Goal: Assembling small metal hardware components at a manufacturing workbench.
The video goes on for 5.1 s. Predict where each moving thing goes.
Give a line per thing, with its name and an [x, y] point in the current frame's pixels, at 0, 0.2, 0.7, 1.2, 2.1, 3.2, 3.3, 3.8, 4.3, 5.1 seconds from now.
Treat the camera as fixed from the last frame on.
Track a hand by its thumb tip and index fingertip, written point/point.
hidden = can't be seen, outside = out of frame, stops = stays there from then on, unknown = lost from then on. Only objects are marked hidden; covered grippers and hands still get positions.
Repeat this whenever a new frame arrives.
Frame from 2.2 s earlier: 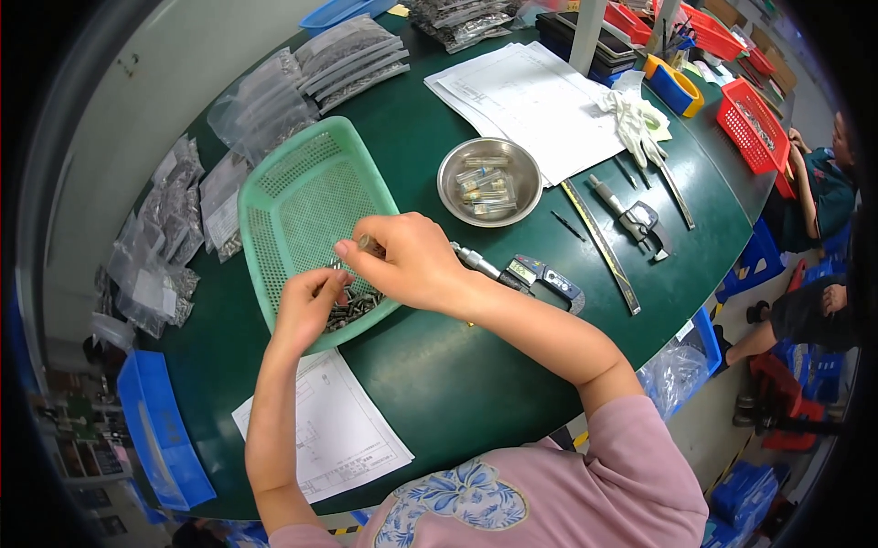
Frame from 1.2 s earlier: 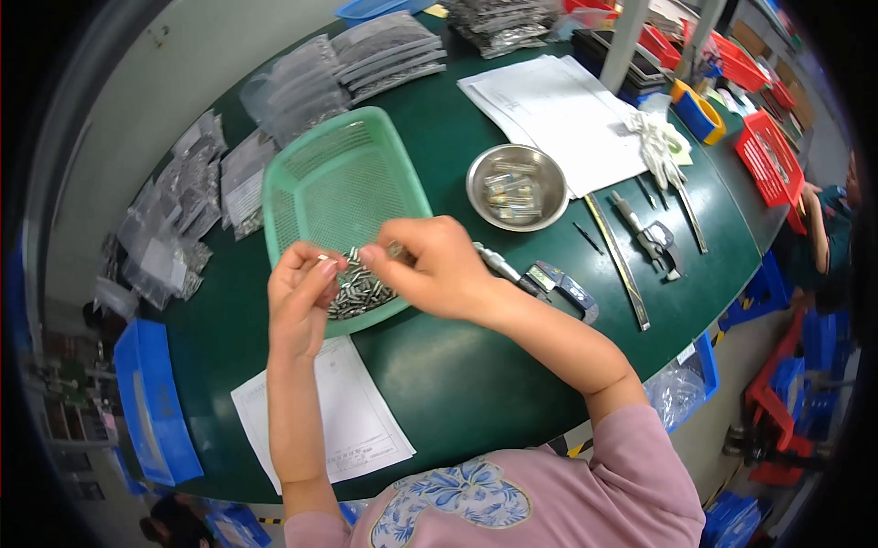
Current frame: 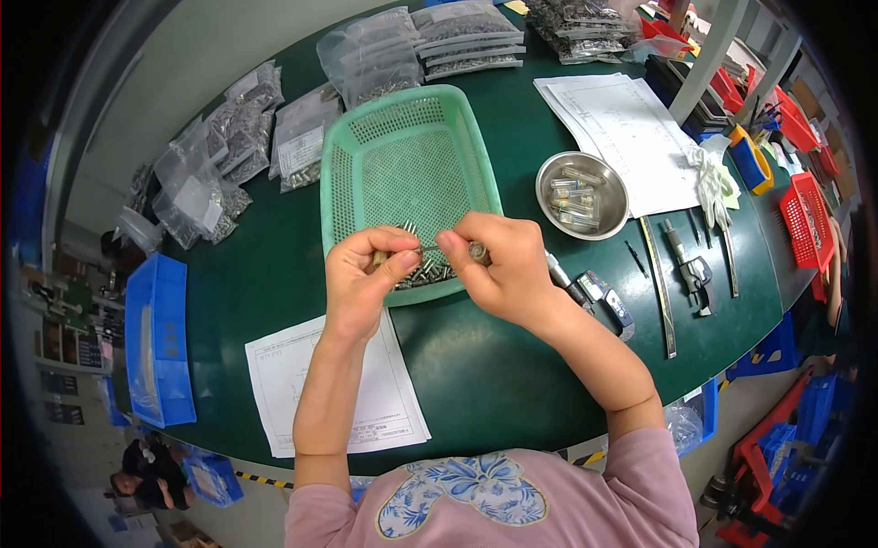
thin steel pin gauge: [431, 248] [431, 250] [442, 256] [455, 263] [439, 250] [483, 196] [480, 198] [443, 229] [445, 233] [440, 241]
small clear plastic gauge tube: [477, 251] [469, 263] [513, 269] [515, 265] [492, 242] [552, 202] [546, 204] [492, 221] [497, 224] [491, 229]
small metal sleeve: [418, 251] [420, 251] [429, 256] [433, 269] [422, 255] hidden hidden hidden hidden hidden
left hand: [412, 256]/[408, 244] [414, 254]/[412, 243] [414, 259]/[415, 246] [417, 269]/[425, 260] [420, 261]/[418, 252] [373, 262]/[369, 255] [370, 262]/[367, 256] [420, 244]/[419, 235] [420, 247]/[422, 232] [419, 253]/[416, 248]
right hand: [439, 240]/[461, 249] [438, 239]/[457, 249] [472, 234]/[483, 250] [463, 248]/[477, 265] [452, 228]/[467, 268] [508, 182]/[503, 201] [501, 185]/[496, 203] [455, 213]/[462, 226] [456, 215]/[462, 230] [448, 219]/[467, 256]

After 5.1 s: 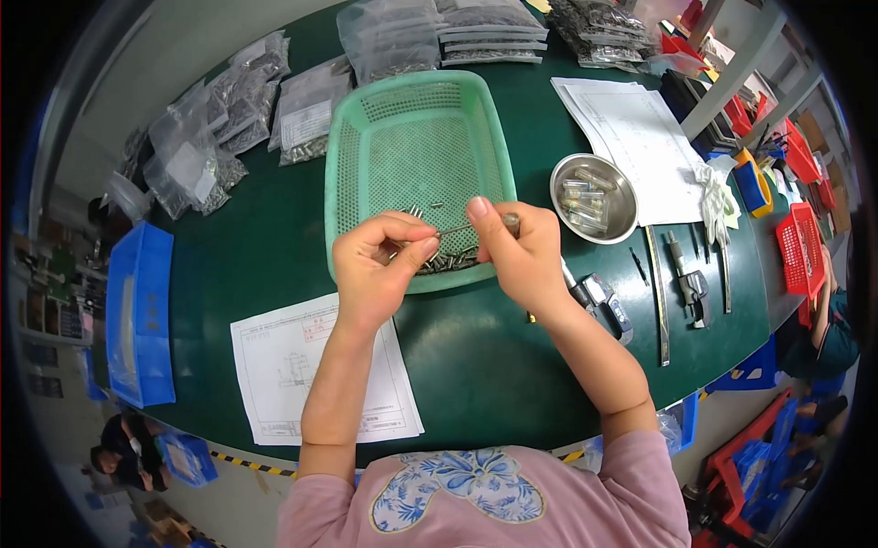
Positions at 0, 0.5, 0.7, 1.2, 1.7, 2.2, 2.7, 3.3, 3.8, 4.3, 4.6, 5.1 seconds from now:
thin steel pin gauge: [457, 229] [500, 187] [501, 187] [457, 203] [472, 198] [462, 207] [464, 216] [454, 229] [441, 233] [481, 183] [480, 247] [465, 338]
small clear plastic gauge tube: [510, 222] [561, 194] [559, 196] [504, 207] [522, 208] [507, 214] [516, 214] [501, 237] [478, 242] [515, 184] [528, 251] [532, 321]
small metal sleeve: [438, 234] [397, 225] hidden hidden hidden hidden hidden hidden hidden hidden hidden hidden
small metal sleeve: hidden hidden hidden hidden hidden [420, 203] [444, 219] [439, 231] [424, 235] [425, 205] hidden hidden
left hand: [432, 240]/[430, 234] [393, 233]/[393, 228] [371, 224]/[365, 220] [365, 223]/[364, 220] [361, 210]/[366, 207] [415, 210]/[416, 212] [436, 222]/[441, 214] [433, 231]/[431, 221] [418, 232]/[420, 225] [421, 209]/[426, 207] [420, 217]/[455, 228] [407, 305]/[477, 317]
right hand: [469, 207]/[482, 247] [526, 165]/[516, 209] [519, 169]/[507, 203] [473, 190]/[484, 221] [484, 185]/[496, 218] [471, 197]/[486, 227] [477, 196]/[490, 234] [468, 213]/[485, 235] [460, 234]/[467, 228] [497, 184]/[496, 178] [505, 245]/[502, 236] [475, 329]/[464, 291]

